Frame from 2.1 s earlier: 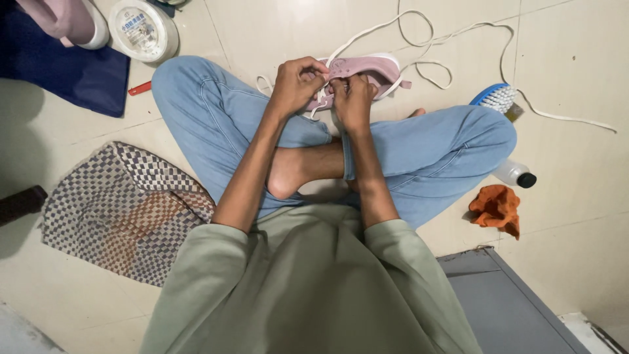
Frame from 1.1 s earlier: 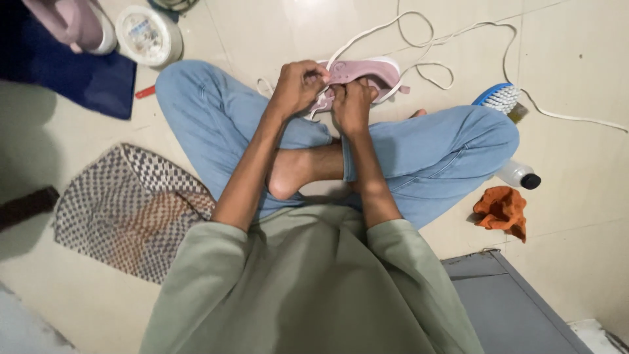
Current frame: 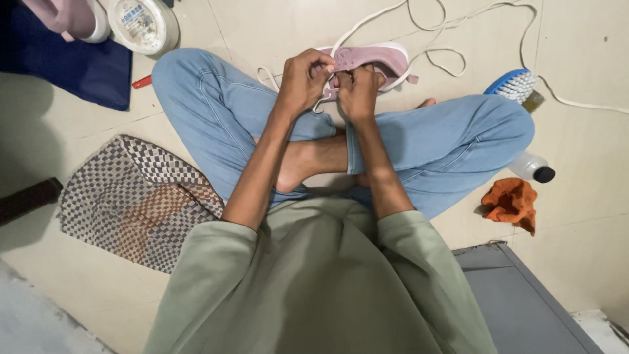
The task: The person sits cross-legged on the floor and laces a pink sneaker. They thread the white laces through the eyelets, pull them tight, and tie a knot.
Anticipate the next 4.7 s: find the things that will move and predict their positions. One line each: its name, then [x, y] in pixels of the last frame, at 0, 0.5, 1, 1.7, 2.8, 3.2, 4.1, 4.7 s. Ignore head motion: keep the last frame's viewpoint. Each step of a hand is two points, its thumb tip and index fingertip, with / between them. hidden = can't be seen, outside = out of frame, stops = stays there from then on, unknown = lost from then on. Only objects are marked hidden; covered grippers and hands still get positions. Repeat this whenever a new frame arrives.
pink sneaker: [360, 65] [359, 59] [358, 60] [358, 67] [352, 72] [347, 78] [353, 80] [341, 84]
white shoelace: [503, 5] [503, 5] [503, 5] [503, 5] [498, 8] [498, 8] [513, 32] [522, 48]
right hand: [341, 73]/[339, 78] [341, 72]/[338, 79] [341, 70]/[343, 68] [340, 78]/[340, 79] [347, 80]/[347, 78] [361, 77]/[359, 79] unknown

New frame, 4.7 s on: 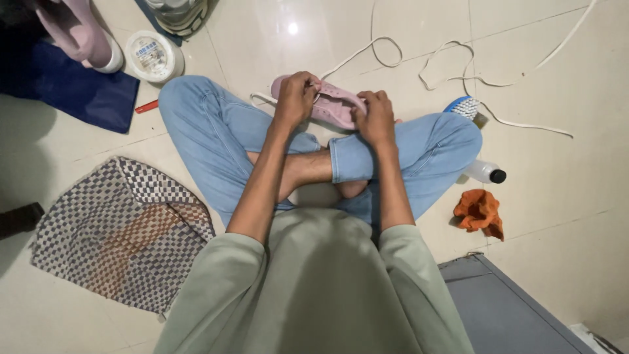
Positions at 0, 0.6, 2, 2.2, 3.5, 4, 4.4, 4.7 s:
pink sneaker: [325, 102] [304, 85] [326, 84] stops
white shoelace: [334, 69] [353, 59] [355, 74] stops
left hand: [317, 84]/[320, 85] [347, 86]/[355, 78] [320, 114]/[304, 76] [317, 113]/[313, 75] [317, 103]/[307, 89] [316, 102]/[307, 84] stops
right hand: [358, 110]/[359, 95] [344, 106]/[343, 97] [353, 78]/[354, 80] [351, 77]/[354, 86] [351, 75]/[352, 80] [359, 77]/[358, 76] [347, 78]/[347, 77] [361, 77]/[357, 81]

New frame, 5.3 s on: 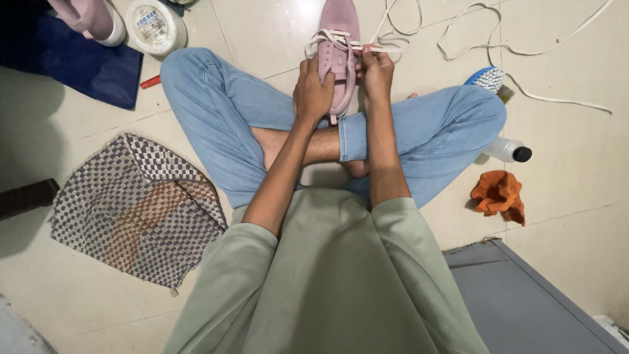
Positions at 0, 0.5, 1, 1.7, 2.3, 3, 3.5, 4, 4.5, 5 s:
pink sneaker: [338, 55] [340, 55] [339, 63] [339, 64] [344, 68] [345, 64] stops
left hand: [329, 73]/[320, 52] [330, 74]/[322, 51] [315, 52]/[321, 28] [339, 52]/[329, 51] [341, 60]/[336, 51] [343, 44]/[341, 39] [334, 32]/[329, 31] [335, 50]/[332, 37] [320, 46]/[342, 15] [324, 33]/[333, 22]

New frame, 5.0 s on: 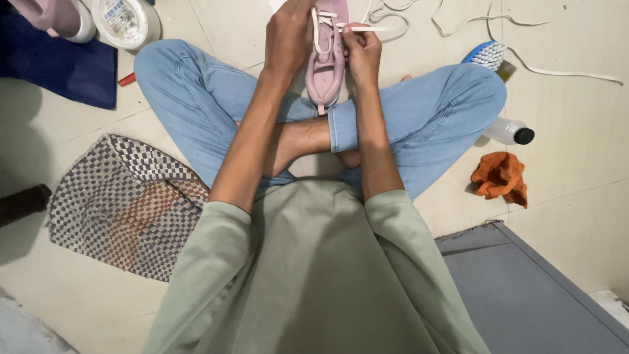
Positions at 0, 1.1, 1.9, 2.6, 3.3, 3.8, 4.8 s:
left hand: [306, 15]/[315, 3] [313, 10]/[311, 21] [306, 12]/[310, 18] [316, 32]/[323, 9] [320, 31]/[321, 14] [327, 25]/[330, 17] [332, 25]/[331, 24]
right hand: [345, 28]/[345, 27] [345, 28]/[344, 29] [341, 30]/[348, 27] [359, 29]/[363, 23] [347, 27]/[352, 37] [372, 31]/[370, 38] [345, 31]/[348, 26]

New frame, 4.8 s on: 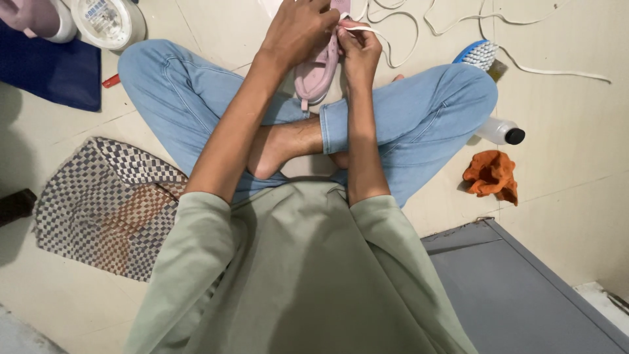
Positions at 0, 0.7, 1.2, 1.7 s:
right hand: [340, 29]/[343, 25] [347, 27]/[352, 26] [338, 31]/[341, 27] [345, 31]/[353, 33]

